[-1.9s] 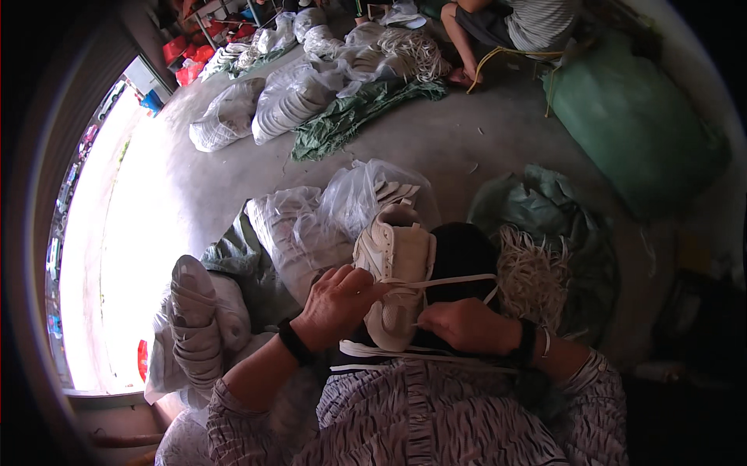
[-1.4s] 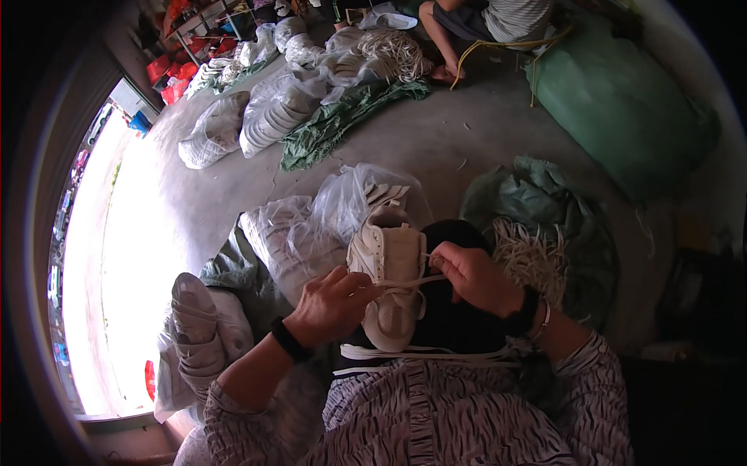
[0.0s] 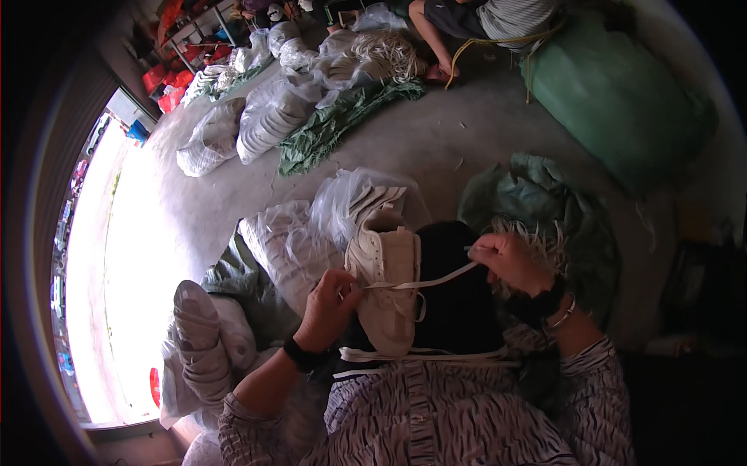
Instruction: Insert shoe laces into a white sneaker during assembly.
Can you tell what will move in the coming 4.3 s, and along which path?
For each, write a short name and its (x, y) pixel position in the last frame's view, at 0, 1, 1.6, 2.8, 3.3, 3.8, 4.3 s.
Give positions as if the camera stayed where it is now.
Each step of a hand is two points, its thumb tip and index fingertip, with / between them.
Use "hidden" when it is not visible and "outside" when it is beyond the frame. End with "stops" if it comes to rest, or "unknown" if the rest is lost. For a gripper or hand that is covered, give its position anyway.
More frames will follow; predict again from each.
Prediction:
flat white shoelace: (406, 285) (393, 290) stops
left hand: (358, 288)/(350, 286) (277, 232)/(279, 232) (283, 270)/(283, 268) (359, 290)/(357, 291) (366, 281)/(364, 283) (366, 283)/(360, 284) (362, 286)/(361, 273)
right hand: (473, 255)/(472, 254) (423, 296)/(431, 290) (468, 302)/(466, 312) (415, 289)/(418, 286) (425, 291)/(426, 289) (420, 285)/(424, 282) (400, 287)/(395, 277)

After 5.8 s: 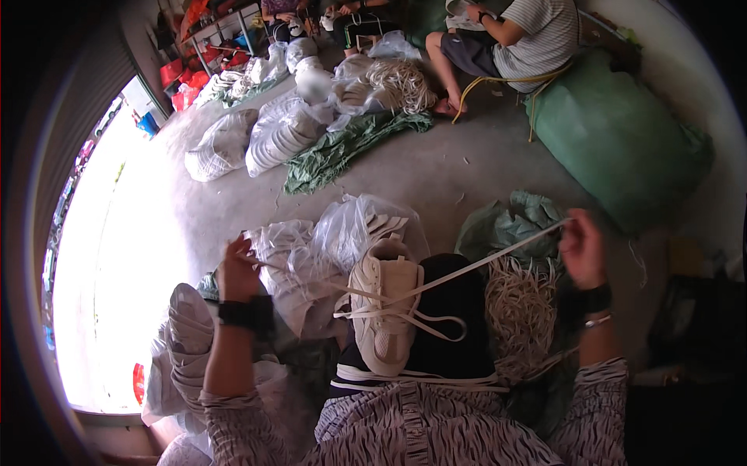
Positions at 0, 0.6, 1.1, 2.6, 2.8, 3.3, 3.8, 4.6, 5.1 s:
flat white shoelace: (389, 303) (406, 315) (412, 305) (391, 303) (385, 301) (389, 308) (394, 315) (401, 317) (410, 318)
left hand: (246, 240)/(256, 233) (389, 319)/(385, 308) (385, 305)/(372, 297) (258, 240)/(260, 244) (224, 246)/(227, 248) (286, 289)/(289, 293) (367, 320)/(359, 327) (374, 308)/(370, 316) (377, 306)/(375, 303)
right hand: (581, 218)/(575, 220) (428, 293)/(431, 298) (527, 277)/(525, 280) (418, 307)/(415, 304) (440, 282)/(432, 280) (494, 292)/(487, 294) (432, 307)/(431, 304) (477, 338)/(474, 336) (471, 373)/(455, 367)

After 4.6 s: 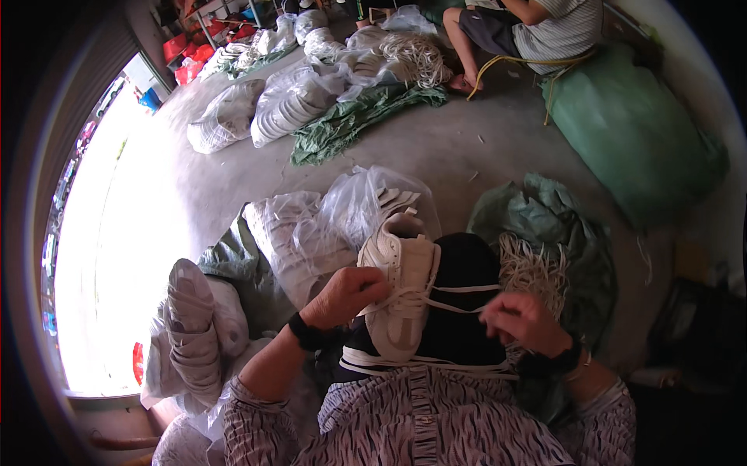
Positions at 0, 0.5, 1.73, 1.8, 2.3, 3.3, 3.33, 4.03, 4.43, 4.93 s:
flat white shoelace: (411, 298) (419, 299) (406, 293) (404, 290) (408, 291) (415, 288) (413, 289) (422, 289) stops
left hand: (381, 288)/(377, 296) (384, 286)/(383, 282) (310, 384)/(313, 382) (307, 381)/(309, 380) (376, 298)/(400, 273) (398, 284)/(394, 273) (400, 286)/(396, 273) (390, 272)/(387, 265) (396, 270)/(389, 269) (393, 272)/(401, 258)
right hand: (489, 323)/(486, 321) (485, 361)/(468, 355) (439, 287)/(431, 277) (444, 286)/(437, 278) (438, 287)/(440, 282) (430, 250)/(428, 250) (433, 241)/(431, 242) (467, 268)/(458, 266) (472, 273)/(462, 272) (473, 273)/(464, 268)

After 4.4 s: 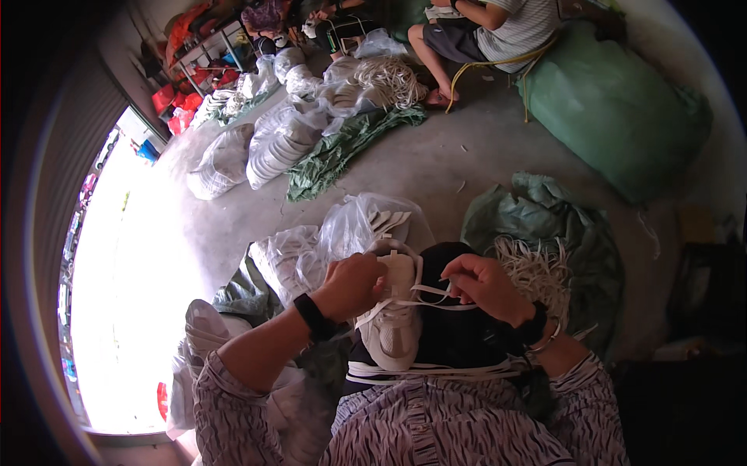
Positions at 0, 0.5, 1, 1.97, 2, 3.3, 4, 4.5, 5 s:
flat white shoelace: (411, 299) (414, 301) (427, 298) (424, 307) (423, 308) (390, 307) (396, 305) (388, 296) (393, 295)
left hand: (384, 286)/(378, 286) (382, 288)/(388, 275) (407, 292)/(409, 279) (408, 293)/(409, 285) (410, 294)/(412, 283) (383, 292)/(396, 268) (385, 319)/(389, 324) (196, 266)/(199, 259) (345, 289)/(350, 281)
right hand: (453, 279)/(445, 279) (456, 279)/(447, 275) (429, 263)/(427, 261) (416, 276)/(416, 275) (416, 277)/(416, 275) (404, 289)/(411, 287) (411, 303)/(428, 297) (556, 233)/(555, 242) (496, 254)/(490, 253)

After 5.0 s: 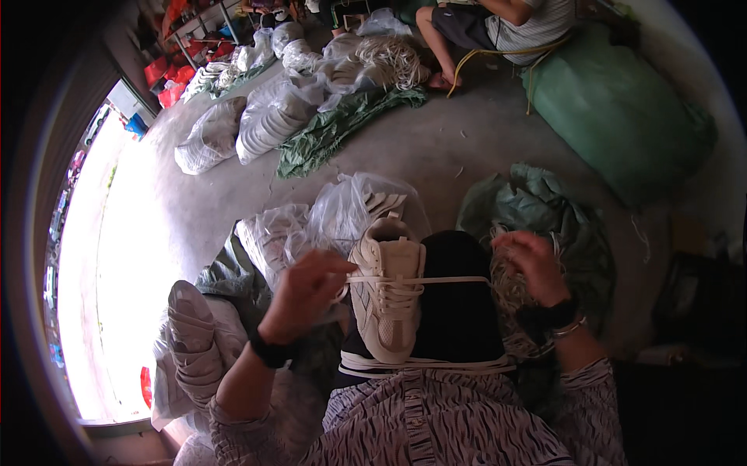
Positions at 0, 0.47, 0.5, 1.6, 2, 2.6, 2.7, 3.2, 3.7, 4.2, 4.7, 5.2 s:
white sneaker: (386, 291) (390, 293) (390, 293) (387, 290) (387, 290) (387, 290) (387, 291) (387, 290) (389, 288) (385, 301) (383, 296) (384, 312)
flat white shoelace: (394, 284) (403, 283) (404, 283) (397, 280) (390, 289) (395, 283) (395, 283) (395, 283) (397, 282) (392, 299) (384, 290) (384, 300)
left hand: (343, 277)/(349, 267) (374, 291)/(373, 285) (375, 291)/(373, 285) (307, 258)/(302, 255) (194, 295)/(197, 287) (350, 271)/(358, 275) (356, 280)/(359, 285) (362, 283)/(359, 286) (377, 267)/(367, 268) (363, 291)/(357, 277) (361, 241)/(360, 253) (358, 241)/(369, 250)
right hand: (505, 246)/(497, 244) (441, 284)/(438, 274) (445, 276)/(442, 266) (480, 279)/(472, 277) (594, 301)/(590, 296) (433, 276)/(436, 273) (430, 276)/(433, 273) (425, 278)/(426, 273) (428, 284)/(427, 278) (412, 277)/(410, 269) (385, 256)/(389, 255) (364, 264)/(367, 273)

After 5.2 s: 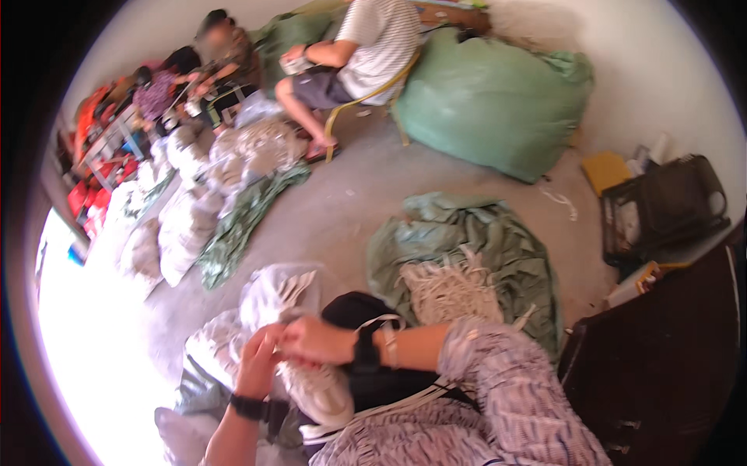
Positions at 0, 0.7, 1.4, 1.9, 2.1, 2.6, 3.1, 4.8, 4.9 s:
white sneaker: (313, 382) (311, 365) stops
flat white shoelace: (308, 373) (302, 349) (315, 348) (323, 342) (326, 343) (310, 348) (317, 351) stops
left hand: (269, 333)/(283, 336) (207, 350)/(219, 352) (293, 363)/(294, 360) (293, 356)/(296, 344) (294, 361)/(293, 347) (203, 336)/(221, 342) (96, 346)/(97, 332) (290, 356)/(296, 364) (290, 355)/(295, 363)
right hand: (277, 350)/(283, 356) (474, 185)/(464, 190) (320, 312)/(328, 317) (365, 285)/(366, 291) (405, 291)/(399, 284) (356, 351)/(353, 345) (350, 360)/(353, 356) (339, 337)/(342, 335) (338, 337)/(341, 335)

